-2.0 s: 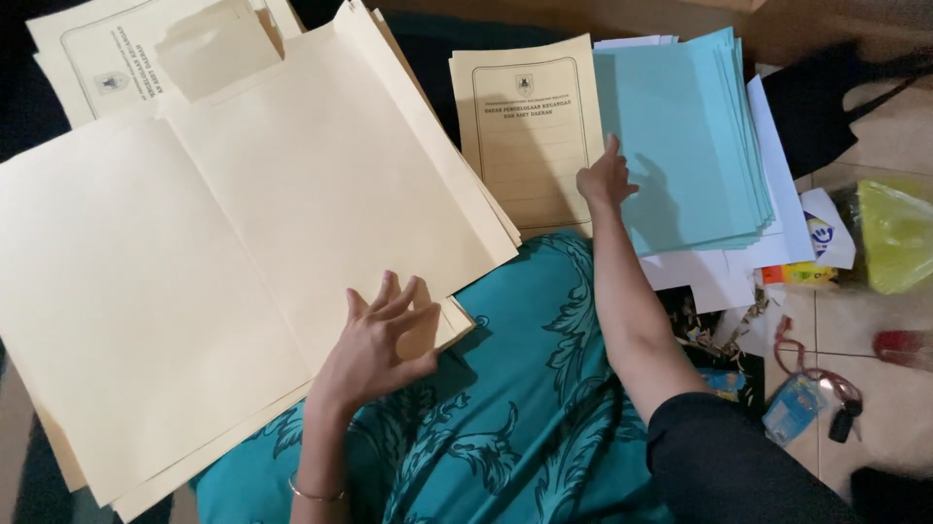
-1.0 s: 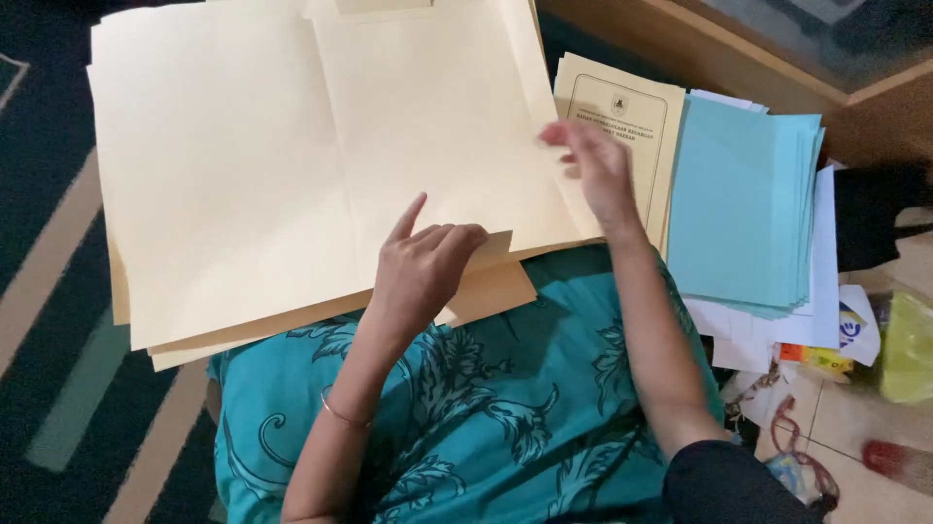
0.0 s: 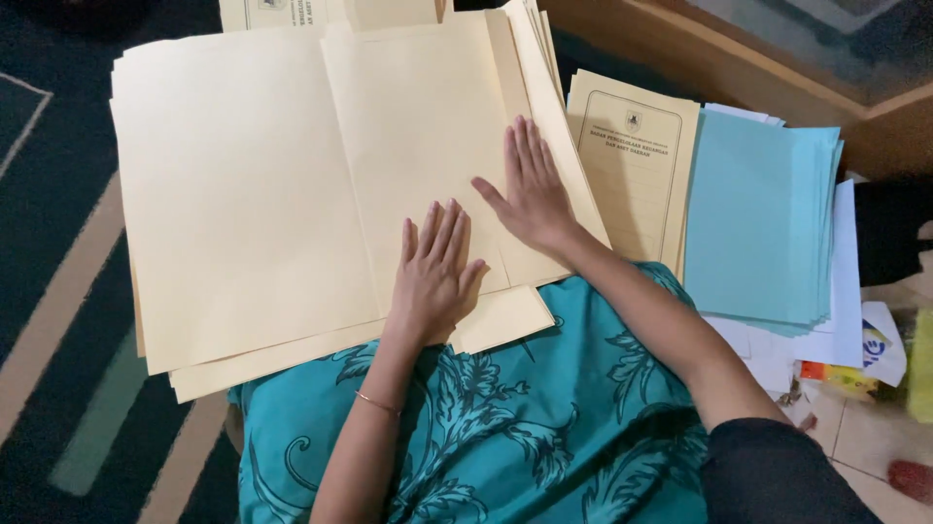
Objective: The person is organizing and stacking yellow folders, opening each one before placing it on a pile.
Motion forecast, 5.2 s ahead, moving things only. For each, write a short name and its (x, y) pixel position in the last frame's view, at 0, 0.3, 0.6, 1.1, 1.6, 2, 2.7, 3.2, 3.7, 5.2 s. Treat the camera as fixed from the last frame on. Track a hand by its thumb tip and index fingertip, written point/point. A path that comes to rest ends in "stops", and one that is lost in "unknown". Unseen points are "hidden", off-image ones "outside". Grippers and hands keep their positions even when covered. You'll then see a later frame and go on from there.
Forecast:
yellow paper folder: (354, 182) (359, 178) (361, 173) (355, 172) (355, 172) (355, 171) (378, 156) (398, 141) (403, 183) (436, 169)
left hand: (486, 261)/(466, 213) (487, 261)/(464, 212) (487, 260)/(464, 209) (485, 261)/(460, 210) (485, 260)/(462, 209) (485, 257)/(463, 207) (404, 223)/(386, 193) (268, 223)/(228, 256) (356, 237)/(373, 262) (415, 234)/(381, 202)
right hand: (474, 176)/(510, 131) (456, 95)/(500, 50) (437, 50)/(487, 7) (410, 72)/(428, 25) (338, 94)/(353, 36) (498, 104)/(493, 69) (587, 160)/(578, 156) (603, 154)/(595, 149) (542, 196)/(548, 168) (373, 201)/(351, 167)

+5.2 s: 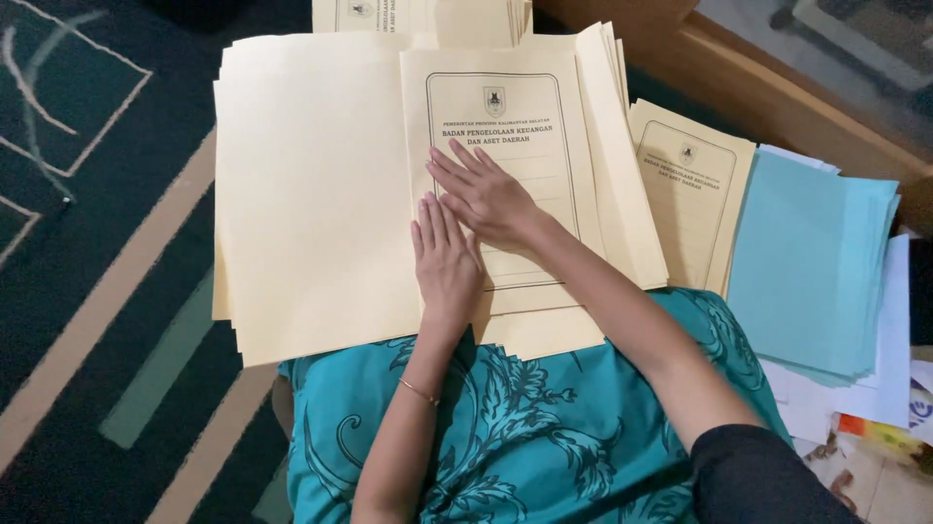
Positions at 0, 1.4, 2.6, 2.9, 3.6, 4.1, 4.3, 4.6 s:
yellow paper folder: (503, 175) (505, 177) (704, 198) (689, 211) (695, 195) stops
yellow paper folder: (350, 196) (350, 196) (350, 196) (521, 193) (472, 181) (442, 180) (441, 182) (432, 179)
left hand: (474, 234)/(445, 201) (447, 228)/(415, 180) (570, 383)/(588, 310) (583, 320)/(588, 313) (546, 235)/(539, 238) (536, 259)/(517, 224) (552, 264)/(533, 216) (552, 267)/(532, 220)
right hand: (442, 199)/(424, 166) (542, 243)/(571, 202) (763, 255)/(773, 242) (741, 259)/(759, 249) (714, 160)/(688, 156) (694, 173)/(635, 159) (567, 224)/(593, 178) (544, 171)/(582, 132)

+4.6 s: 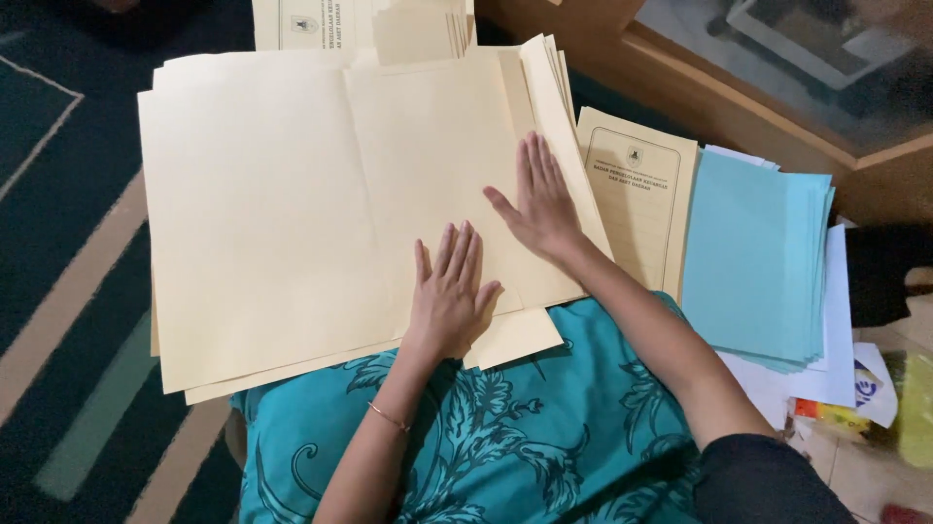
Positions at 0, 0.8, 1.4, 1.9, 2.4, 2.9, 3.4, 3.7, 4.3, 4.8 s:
yellow paper folder: (367, 201) (393, 208) (393, 207) (390, 211) (383, 199) (381, 182) (414, 149) (400, 155) (419, 182) (451, 185)
left hand: (499, 281)/(478, 235) (503, 284)/(474, 232) (503, 285)/(476, 233) (503, 284)/(476, 233) (504, 277)/(478, 228) (494, 261)/(470, 220) (308, 254)/(230, 307) (243, 251)/(178, 300) (376, 246)/(380, 243) (511, 293)/(530, 239)
right hand: (486, 186)/(523, 145) (442, 94)/(460, 55) (441, 93)/(455, 58) (380, 115)/(386, 73) (531, 155)/(521, 114) (570, 204)/(568, 210) (615, 185)/(604, 190) (605, 186)/(594, 191) (560, 219)/(562, 212) (555, 228)/(555, 206)

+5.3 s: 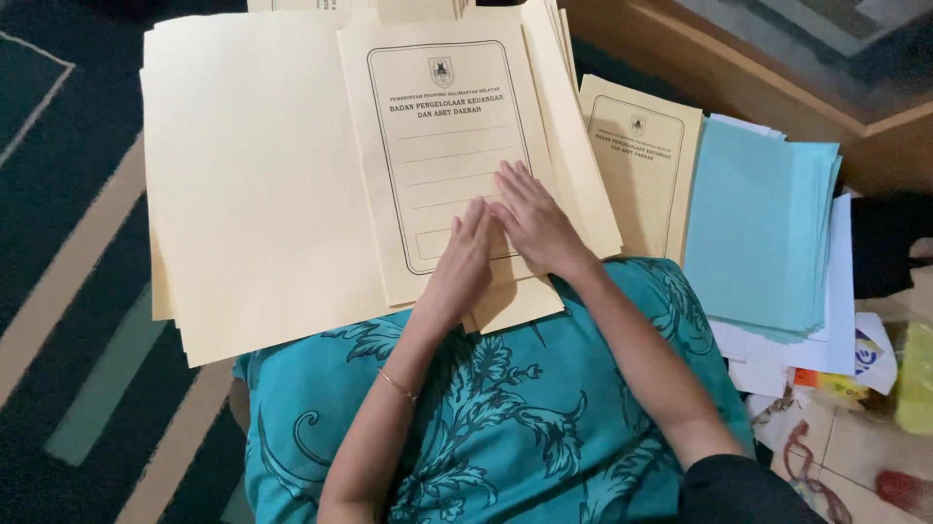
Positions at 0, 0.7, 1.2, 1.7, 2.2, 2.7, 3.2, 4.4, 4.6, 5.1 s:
yellow paper folder: (455, 157) (459, 168) (461, 162) (460, 151) (478, 122) (692, 113) (638, 178) (655, 169) stops
yellow paper folder: (292, 182) (292, 182) (292, 182) (292, 182) (292, 182) (292, 182) (292, 182) (395, 170) stops
left hand: (473, 261)/(487, 203) (429, 216)/(393, 186) (431, 210)/(388, 180) (438, 206)/(393, 175) (427, 201)/(391, 149) (527, 270)/(511, 209) (534, 311)/(545, 290) (507, 246)/(509, 232) (523, 248)/(526, 212) (540, 260)/(519, 213)
right hand: (497, 200)/(499, 172) (354, 162)/(348, 113) (457, 92)/(496, 55) (506, 210)/(537, 164) (547, 174)/(586, 140) (759, 154)/(758, 148) (695, 220)/(701, 220) (637, 145)/(593, 161) (595, 163)/(592, 154) (505, 149)/(544, 111)

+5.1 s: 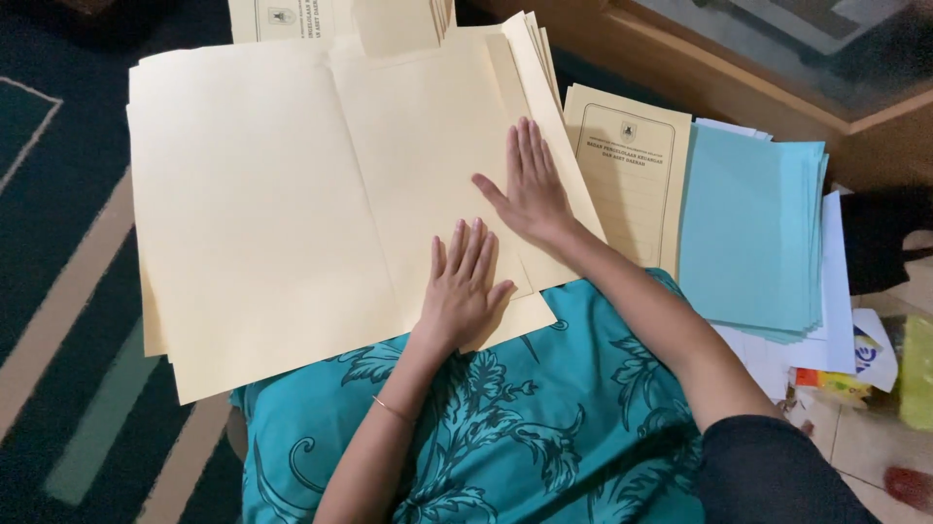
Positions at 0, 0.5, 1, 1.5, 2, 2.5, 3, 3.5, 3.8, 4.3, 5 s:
yellow paper folder: (367, 196) (377, 200) (376, 200) (378, 197) (371, 195) (374, 188) (397, 140) (375, 175) (428, 160) (446, 166) (443, 175)
left hand: (514, 281)/(492, 234) (514, 285)/(490, 234) (516, 285)/(491, 233) (516, 284)/(495, 231) (517, 280)/(495, 232) (502, 263)/(479, 220) (314, 247)/(213, 272) (299, 248)/(203, 289) (419, 242)/(351, 224) (517, 290)/(511, 251) (413, 249)/(378, 218)
right hand: (474, 172)/(512, 131) (433, 80)/(474, 37) (426, 96)/(432, 58) (345, 128)/(362, 67) (550, 166)/(551, 146) (557, 204)/(554, 190) (583, 184)/(577, 173) (556, 197)/(552, 179) (542, 204)/(549, 181) (564, 195)/(555, 178) (361, 204)/(353, 163)

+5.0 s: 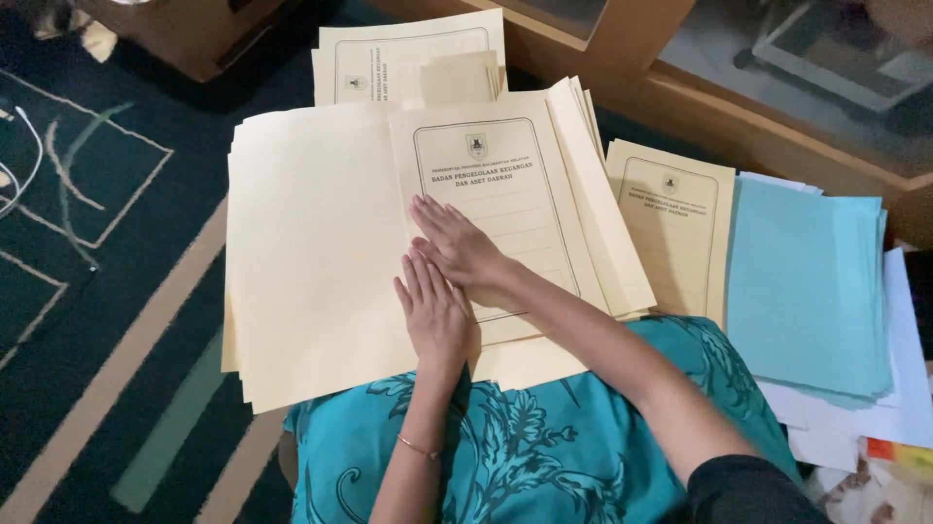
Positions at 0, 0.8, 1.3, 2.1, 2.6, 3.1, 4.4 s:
yellow paper folder: (488, 218) (489, 219) (496, 223) (529, 169) (732, 199) (669, 234) hidden
yellow paper folder: (343, 247) (343, 247) (343, 247) (343, 247) (343, 247) (379, 237) (407, 223)
left hand: (459, 286)/(429, 256) (459, 280)/(428, 253) (471, 284)/(424, 257) (475, 277)/(435, 254) (591, 386)/(559, 313) (558, 354)/(559, 348) (517, 280)/(519, 283)
right hand: (414, 244)/(410, 207) (478, 138)/(508, 113) (511, 302)/(530, 258) (620, 237)/(629, 218) (790, 279)/(797, 260) (730, 300)/(738, 285) (691, 213)/(646, 218)

